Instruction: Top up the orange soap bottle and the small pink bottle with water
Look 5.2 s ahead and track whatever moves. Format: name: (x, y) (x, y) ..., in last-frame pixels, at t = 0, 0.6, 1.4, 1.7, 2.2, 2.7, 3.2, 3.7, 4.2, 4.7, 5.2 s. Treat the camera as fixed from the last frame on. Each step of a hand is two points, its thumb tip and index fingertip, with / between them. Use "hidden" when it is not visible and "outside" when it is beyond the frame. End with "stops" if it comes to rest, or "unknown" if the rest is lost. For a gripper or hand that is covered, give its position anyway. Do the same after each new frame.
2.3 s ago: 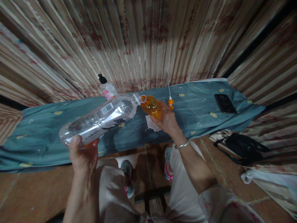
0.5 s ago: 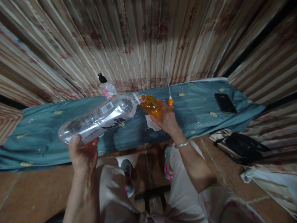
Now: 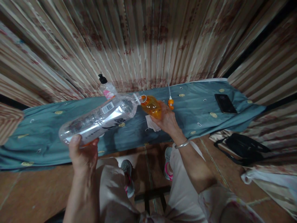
large clear water bottle: (100, 120) (102, 119) (104, 112) (105, 111) (102, 115) stops
left hand: (83, 132)/(79, 126) (84, 130)/(83, 126) (83, 122)/(82, 121) (85, 121)/(84, 119) (82, 125)/(83, 120) (82, 126)/(83, 123) (82, 126)/(82, 121) (82, 127)/(82, 122) (82, 126)/(82, 121) (82, 127)/(82, 118) (82, 128)/(81, 119)

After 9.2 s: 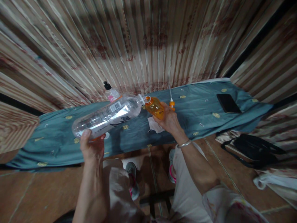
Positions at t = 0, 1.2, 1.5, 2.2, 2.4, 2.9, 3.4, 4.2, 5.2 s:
left hand: (91, 130)/(90, 126) (91, 129)/(88, 120) (92, 129)/(89, 120) (92, 129)/(89, 119) (92, 129)/(89, 120) (92, 129)/(89, 119) stops

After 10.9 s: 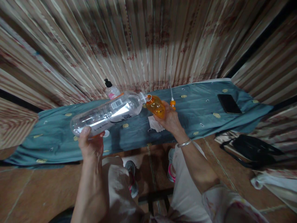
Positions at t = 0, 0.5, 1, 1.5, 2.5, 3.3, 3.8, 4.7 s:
left hand: (91, 126)/(87, 118) (91, 127)/(88, 120) (90, 127)/(87, 119) (91, 127)/(89, 120) (91, 127)/(86, 117) (90, 126)/(89, 123) (91, 126)/(89, 124) (90, 127)/(86, 119)

